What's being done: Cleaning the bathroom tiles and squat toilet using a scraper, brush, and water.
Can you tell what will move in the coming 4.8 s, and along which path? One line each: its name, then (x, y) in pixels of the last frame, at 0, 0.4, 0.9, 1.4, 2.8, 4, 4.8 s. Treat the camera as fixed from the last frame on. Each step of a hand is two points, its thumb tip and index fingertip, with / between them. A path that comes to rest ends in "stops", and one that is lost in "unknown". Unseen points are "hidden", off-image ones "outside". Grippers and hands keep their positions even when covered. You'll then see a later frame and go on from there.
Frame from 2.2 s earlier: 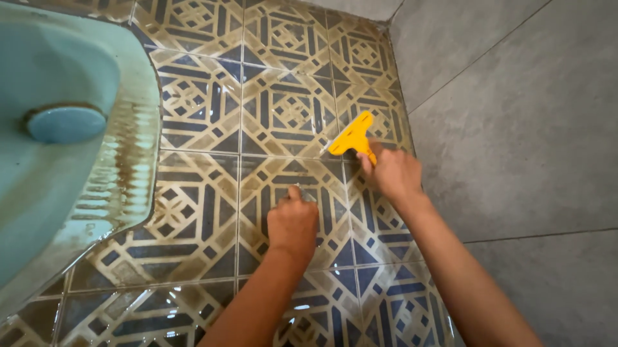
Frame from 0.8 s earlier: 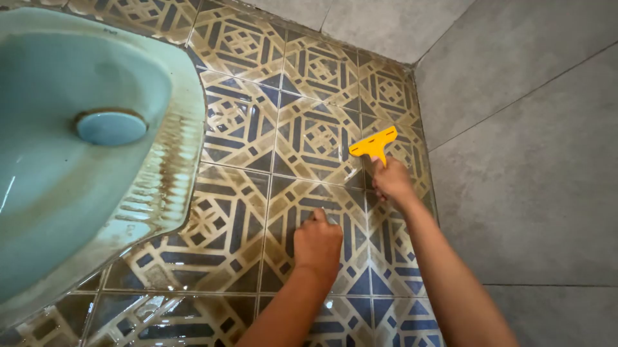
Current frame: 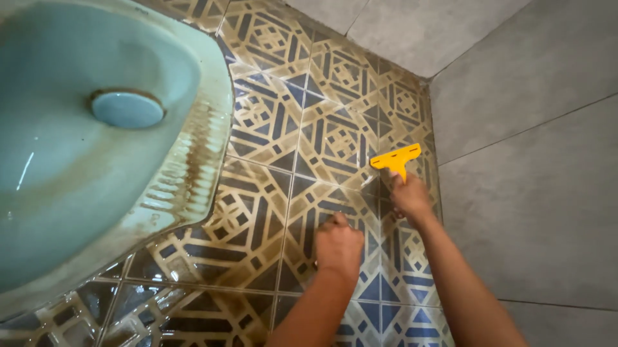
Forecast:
yellow scraper: (397, 161) (402, 152) (378, 154) (373, 142) (402, 179) (433, 253) (420, 241)
white-handled metal putty knife: (340, 222) (341, 220) hidden hidden hidden (367, 178) (371, 176)
left hand: (344, 242)/(344, 240) (345, 244)/(345, 241) (346, 243)/(344, 241) (345, 242)/(343, 240) (342, 239)/(343, 238) (357, 181)/(359, 178) (360, 182)/(359, 175)
right hand: (395, 173)/(394, 188) (405, 169)/(410, 168) (380, 168)/(394, 168) (374, 151)/(385, 153) (401, 198)/(414, 188) (429, 272)/(431, 273) (416, 263)/(422, 263)

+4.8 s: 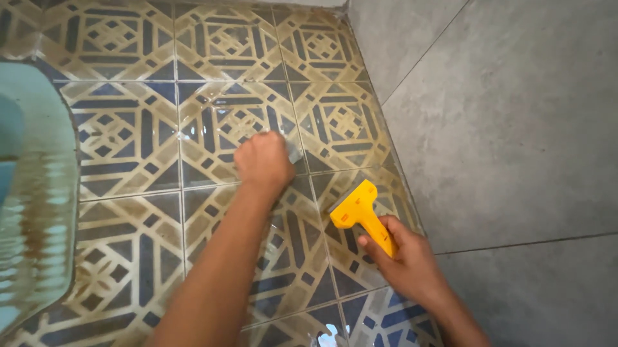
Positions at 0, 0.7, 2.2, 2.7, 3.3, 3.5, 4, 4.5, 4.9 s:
yellow scraper: (361, 211) (372, 209) (374, 207) (342, 195) (350, 176) (354, 178) (327, 149) (317, 149) (317, 147)
white-handled metal putty knife: (291, 152) (288, 148) (287, 156) (290, 154) (291, 154) (284, 152) (274, 167) (270, 165) (266, 170)
left hand: (280, 165)/(277, 156) (281, 153)/(278, 149) (280, 166)/(275, 158) (281, 164)/(281, 156) (282, 163)/(283, 159) (280, 160)/(279, 156) (264, 177)/(264, 171) (263, 172)/(261, 169) (259, 178)/(257, 174)
right hand: (362, 241)/(373, 236) (371, 238)/(383, 228) (375, 232)/(385, 228) (346, 220)/(362, 212) (351, 201)/(369, 192) (353, 203)/(369, 196) (330, 165)/(343, 163) (319, 164)/(336, 162) (316, 165)/(335, 163)

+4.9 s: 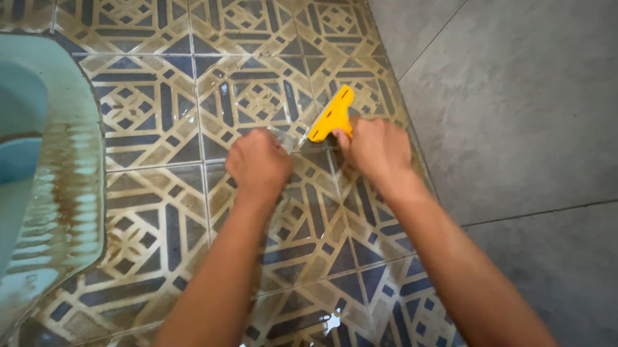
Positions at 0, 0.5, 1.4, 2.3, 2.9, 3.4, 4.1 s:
yellow scraper: (335, 117) (334, 118) (336, 120) (327, 127) (344, 122) (355, 148) (325, 175)
white-handled metal putty knife: (283, 141) (276, 156) (277, 156) (275, 157) (246, 162) (245, 177) (241, 199)
left hand: (276, 149)/(273, 145) (277, 168)/(270, 161) (278, 167)/(271, 163) (276, 167)/(268, 162) (259, 156)/(251, 155) (255, 172)/(249, 165) (253, 201)/(242, 189)
right hand: (334, 135)/(353, 133) (338, 135)/(357, 132) (338, 138)/(363, 140) (333, 144)/(358, 143) (346, 144)/(364, 132) (365, 165)/(379, 164) (331, 198)/(354, 194)

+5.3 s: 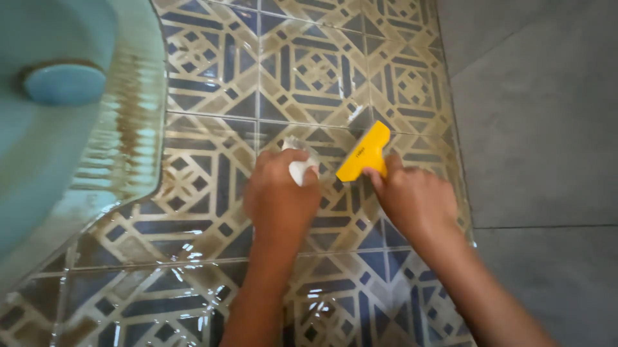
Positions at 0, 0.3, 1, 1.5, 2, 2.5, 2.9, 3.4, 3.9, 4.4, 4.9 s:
yellow scraper: (368, 154) (370, 158) (366, 156) (364, 153) (367, 154) (366, 153) (360, 162) (368, 153) (357, 163) (356, 155) (387, 151)
white-handled metal putty knife: (300, 167) (312, 171) (304, 177) (309, 177) (293, 169) (295, 169) (295, 174) (300, 173) (299, 173) (296, 171) (306, 173)
left hand: (313, 169)/(305, 157) (322, 173)/(313, 161) (317, 179)/(309, 166) (322, 180)/(314, 167) (307, 173)/(297, 160) (310, 173)/(301, 162) (308, 178)/(299, 166) (313, 174)/(303, 162) (310, 178)/(301, 163) (309, 179)/(300, 165) (316, 178)/(308, 164)
right hand: (370, 176)/(396, 176) (370, 181)/(398, 180) (367, 175)/(395, 175) (363, 174)/(392, 174) (366, 177)/(394, 173) (366, 176)/(395, 175) (364, 180)/(392, 177) (364, 178)/(392, 177) (364, 177)/(394, 175) (359, 177)/(389, 176) (390, 170)/(412, 169)

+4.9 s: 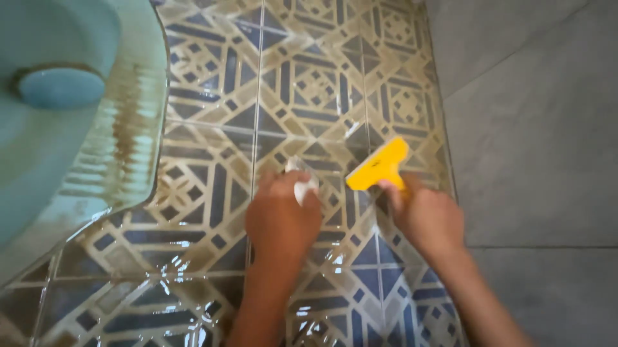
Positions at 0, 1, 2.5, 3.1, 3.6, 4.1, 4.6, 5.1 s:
yellow scraper: (381, 167) (391, 98) (384, 99) (382, 98) (380, 99) (380, 106) (379, 108) (382, 100)
white-handled metal putty knife: (302, 186) (310, 167) (314, 165) (315, 162) (310, 160) (317, 156) (301, 142) (298, 142)
left hand: (312, 191)/(304, 178) (316, 191)/(314, 172) (322, 185)/(317, 174) (321, 182)/(317, 174) (319, 182)/(316, 168) (323, 187)/(320, 164) (309, 167)/(304, 151) (310, 177)/(302, 153)
right hand: (384, 186)/(405, 185) (391, 115)/(400, 118) (377, 104)/(391, 118) (376, 104)/(388, 132) (375, 105)/(387, 117) (374, 106)/(381, 127) (373, 106)/(379, 126) (376, 105)/(387, 116)

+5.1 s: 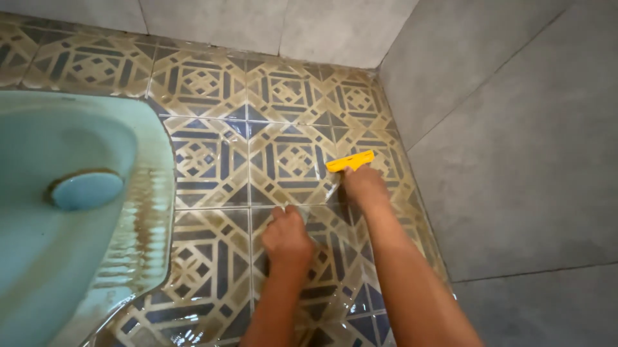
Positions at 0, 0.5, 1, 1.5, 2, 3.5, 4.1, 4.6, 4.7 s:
yellow scraper: (351, 162) (351, 163) (349, 155) (355, 159) (354, 165) (342, 172) stops
left hand: (298, 238)/(289, 218) (295, 231)/(290, 216) (293, 229)/(287, 213) (300, 229)/(293, 216) (299, 224)/(294, 215) (304, 230)/(295, 216) stops
right hand: (347, 167)/(359, 174) (346, 168)/(359, 178) (342, 162)/(354, 167) (350, 168)/(363, 176) (349, 169)/(364, 178) (341, 181)/(353, 189) (341, 175)/(358, 194) (343, 176)/(357, 188) (340, 176)/(353, 185)

